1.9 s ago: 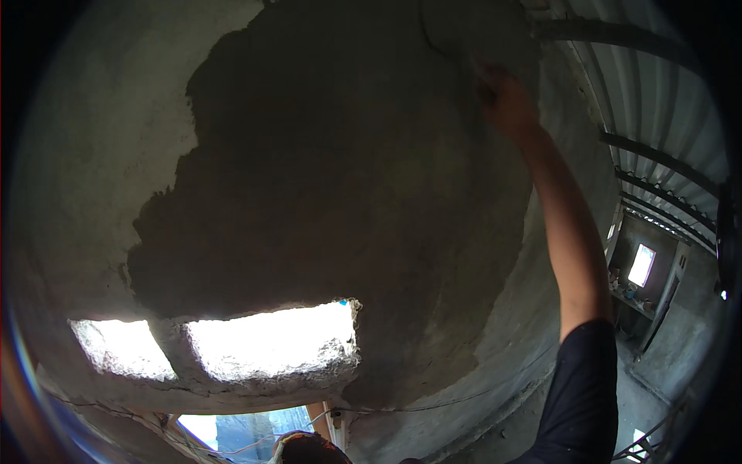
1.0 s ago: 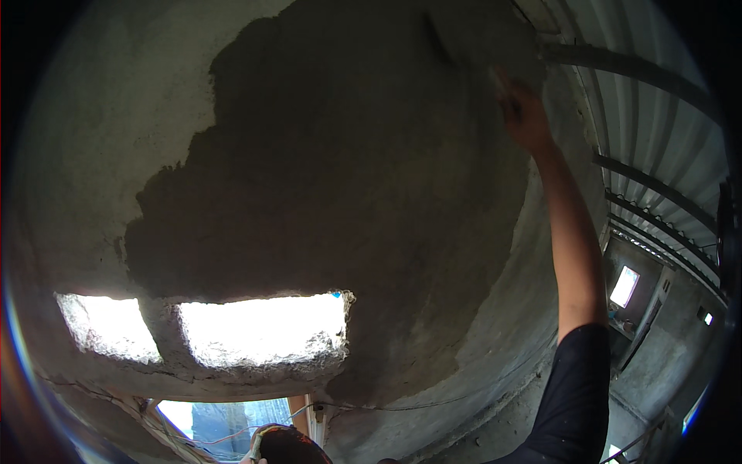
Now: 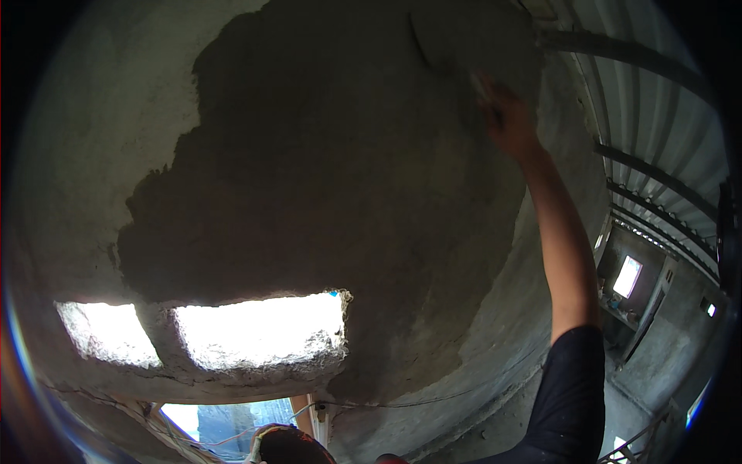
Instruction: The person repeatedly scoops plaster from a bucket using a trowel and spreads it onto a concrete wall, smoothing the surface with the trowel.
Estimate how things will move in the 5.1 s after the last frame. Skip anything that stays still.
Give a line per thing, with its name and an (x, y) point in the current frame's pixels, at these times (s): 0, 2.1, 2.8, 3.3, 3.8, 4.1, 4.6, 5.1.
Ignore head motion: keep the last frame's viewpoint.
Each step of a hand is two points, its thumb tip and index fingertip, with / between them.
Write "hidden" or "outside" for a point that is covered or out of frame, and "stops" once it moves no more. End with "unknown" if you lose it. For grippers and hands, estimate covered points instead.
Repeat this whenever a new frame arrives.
plaster-coated orange bucket: (292, 447) outside outside stops
pointed metal trowel: (448, 53) (341, 454) outside (355, 446) outside (326, 463) outside (357, 451)
left hand: (264, 462)/outside outside outside outside outside outside outside outside
right hand: (481, 97)/(478, 70) (376, 456)/(364, 447) outside/(369, 463) (373, 458)/(367, 462) outside outside outside outside

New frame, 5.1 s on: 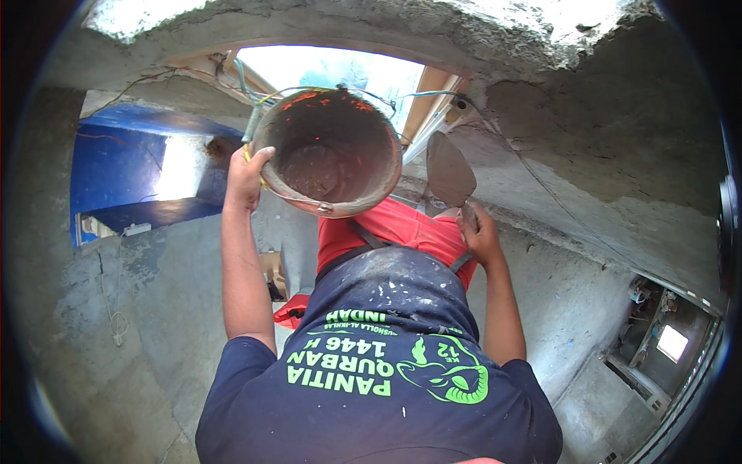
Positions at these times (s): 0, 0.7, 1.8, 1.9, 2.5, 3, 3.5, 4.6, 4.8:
plaster-coated orange bucket: (326, 152) (368, 178) (365, 158) (355, 160) (379, 133) (407, 152) (388, 129) (387, 142) (387, 145)
pointed metal trowel: (453, 183) (363, 161) (410, 164) (412, 165) hidden hidden hidden hidden hidden
left hand: (272, 150)/(276, 138) (336, 167)/(329, 167) (320, 140)/(320, 147) (307, 147)/(310, 142) (299, 143)/(300, 124) (320, 156)/(334, 172) (316, 141)/(325, 167) (317, 151)/(322, 161) (321, 162)/(327, 171)
right hand: (458, 217)/(458, 215) (390, 165)/(390, 157) (458, 194)/(454, 205) (457, 196)/(460, 203) unknown

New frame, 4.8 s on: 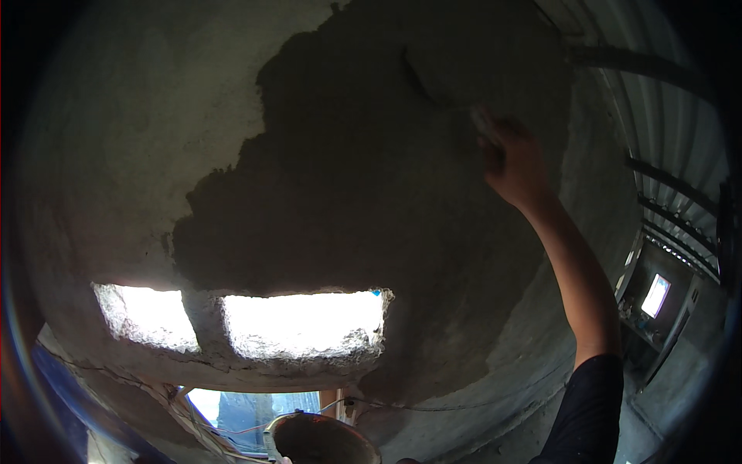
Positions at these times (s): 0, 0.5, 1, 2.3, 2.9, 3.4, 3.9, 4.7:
plaster-coated orange bucket: (322, 442) (301, 446) (304, 445) (294, 451) (298, 452) (290, 448) (301, 452) hidden
pointed metal trowel: (445, 88) (439, 1) hidden (371, 57) (467, 53) outside (467, 10) hidden
left hand: (286, 461)/outside (277, 456)/outside (278, 463)/outside outside (271, 463)/outside outside outside unknown
right hand: (484, 136)/(477, 101) (457, 40)/(457, 15) (441, 3)/outside (417, 122)/(403, 70) (490, 105)/(490, 76) (407, 42)/(407, 14) (470, 40)/(480, 23) (460, 27)/(472, 14)

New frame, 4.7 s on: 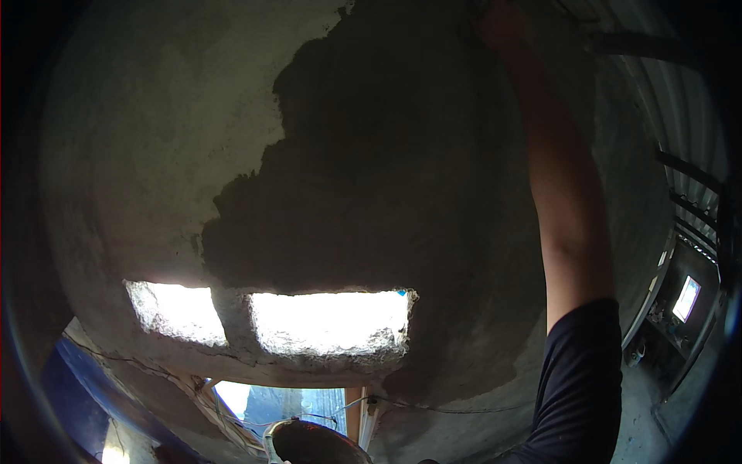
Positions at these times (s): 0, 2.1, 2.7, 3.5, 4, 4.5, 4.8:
plaster-coated orange bucket: hidden hidden (307, 451) (314, 434) (307, 430) (314, 429) (316, 426)
pointed metal trowel: hidden (455, 34) outside (391, 411) hidden hidden hidden
right hand: (476, 19)/(487, 4) (479, 93)/(475, 61) (325, 30)/(322, 14) (404, 427)/(393, 430) (382, 424)/(372, 420) (382, 424)/(376, 415) (383, 423)/(379, 412)

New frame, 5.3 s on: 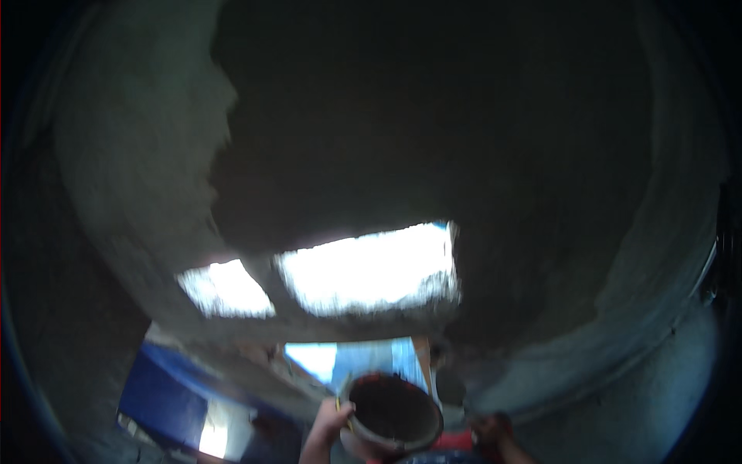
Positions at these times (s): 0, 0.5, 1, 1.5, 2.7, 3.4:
plaster-coated orange bucket: (390, 415) (390, 416) (396, 417) (397, 410) (380, 369) (386, 373)
pointed metal trowel: (453, 397) (425, 425) (401, 423) (426, 387) hidden outside
left hand: (352, 405)/(353, 409) (355, 407)/(359, 408) (366, 404)/(371, 405) (366, 396)/(366, 403) (355, 397)/(356, 400) (353, 395)/(352, 399)
right hand: (468, 429)/(466, 420) (462, 416)/(455, 407) (423, 416)/(420, 414) (472, 382)/(468, 392) unknown

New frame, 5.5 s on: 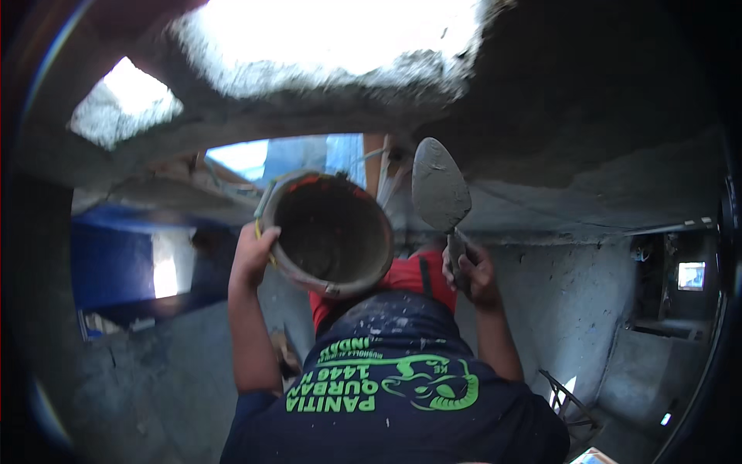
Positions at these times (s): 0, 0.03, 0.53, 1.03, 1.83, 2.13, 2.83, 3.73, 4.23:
plaster-coated orange bucket: (327, 234) (329, 230) (351, 230) (351, 232) (341, 232) (351, 225) (349, 187) (348, 177) (339, 176)
pointed metal trowel: (443, 200) (433, 200) (364, 215) (370, 259) (390, 216) (417, 207) hidden hidden hidden
left hand: (279, 226)/(285, 224) (280, 224)/(286, 222) (315, 216)/(316, 214) (321, 215)/(324, 209) (322, 210)/(324, 205) (317, 207)/(314, 207) (315, 199)/(320, 200) (320, 189)/(321, 200) (311, 192)/(313, 198)
right hand: (469, 250)/(449, 236) (463, 254)/(445, 240) (400, 220)/(394, 212) (381, 251)/(379, 246) (437, 230)/(424, 241) (461, 229)/(450, 232) unknown

